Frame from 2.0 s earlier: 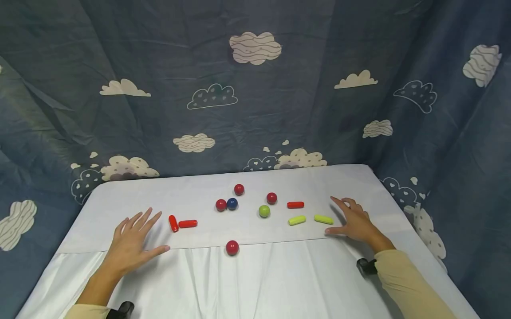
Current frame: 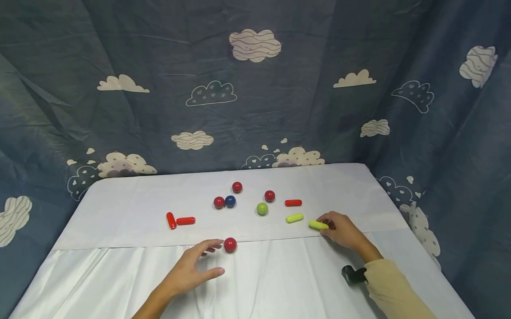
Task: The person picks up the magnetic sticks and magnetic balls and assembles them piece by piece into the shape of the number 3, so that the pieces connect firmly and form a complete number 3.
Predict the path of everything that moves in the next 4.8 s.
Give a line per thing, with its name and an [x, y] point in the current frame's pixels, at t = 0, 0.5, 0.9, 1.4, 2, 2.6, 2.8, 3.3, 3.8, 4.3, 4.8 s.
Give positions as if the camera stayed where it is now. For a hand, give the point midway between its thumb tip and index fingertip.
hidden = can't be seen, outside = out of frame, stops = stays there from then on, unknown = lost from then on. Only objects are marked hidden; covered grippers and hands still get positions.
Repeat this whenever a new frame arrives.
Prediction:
yellow-green magnetic stick: [319, 225] [297, 239] [276, 253] [257, 261] [246, 267] [245, 268] stops
left hand: [232, 253] [242, 262] [249, 265] [250, 266] stops
right hand: [326, 227] [304, 241] [284, 254] [265, 262] [257, 268] [255, 270] [255, 270] [261, 247] [268, 211] stops

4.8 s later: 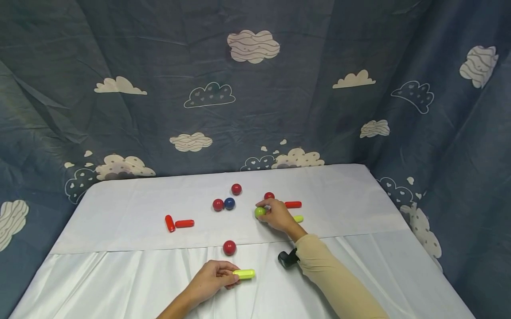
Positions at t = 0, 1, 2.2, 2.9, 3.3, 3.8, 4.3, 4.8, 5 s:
green magnetic ball: [260, 213] [260, 219] [262, 268] stops
left hand: [249, 272] [248, 272] [247, 271] [247, 270] [230, 258] [233, 245] [241, 248] [239, 248] [237, 247]
right hand: [265, 212] [265, 218] [267, 269] stops

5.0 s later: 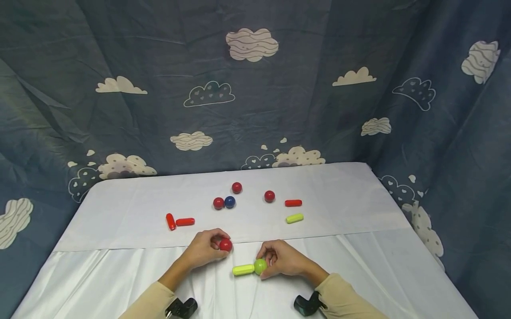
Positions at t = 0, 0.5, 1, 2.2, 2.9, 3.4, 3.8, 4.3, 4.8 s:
red magnetic ball: [225, 245] [219, 253] [219, 267] [225, 270] [227, 268] stops
left hand: [237, 245] [229, 253] [230, 268] [239, 270] [251, 267] stops
right hand: [267, 267] [266, 267] [266, 267] [266, 267] [266, 267] [266, 268] [266, 267] [289, 236] [300, 219]

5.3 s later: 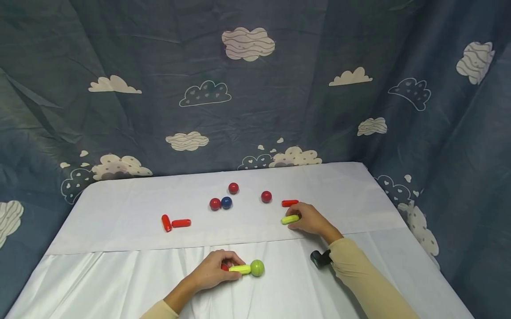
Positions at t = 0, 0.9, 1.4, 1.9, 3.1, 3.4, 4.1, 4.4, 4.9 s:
yellow-green magnetic stick: [290, 219] [276, 222] [263, 231] [257, 238] [255, 248] stops
right hand: [295, 220] [281, 223] [267, 227] [262, 234] [258, 245] [258, 243] [274, 200] [273, 194] [272, 196]

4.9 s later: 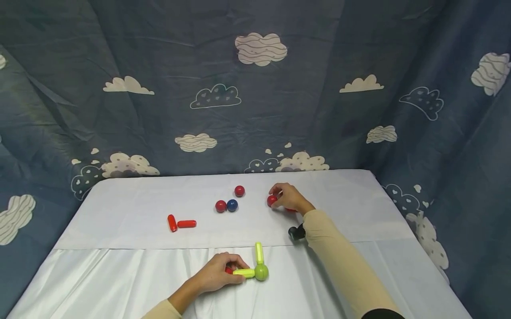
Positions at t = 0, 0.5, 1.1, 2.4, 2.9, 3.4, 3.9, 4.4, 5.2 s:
red magnetic ball: [272, 200] [272, 200] [263, 208] [259, 231] [258, 235] stops
right hand: [278, 200] [277, 200] [268, 207] [262, 227] [261, 232] [261, 233] [261, 233] [275, 221] [300, 206]

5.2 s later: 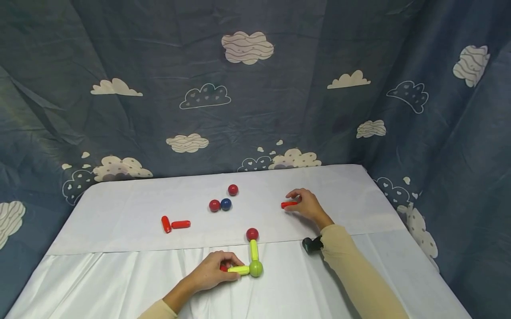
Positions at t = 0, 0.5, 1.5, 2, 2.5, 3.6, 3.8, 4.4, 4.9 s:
red magnetic stick: [289, 204] [288, 204] [279, 206] [269, 208] [260, 215] [250, 220] stops
right hand: [293, 203] [291, 205] [282, 207] [272, 209] [262, 211] [253, 215] [253, 214] [253, 213] [253, 200]

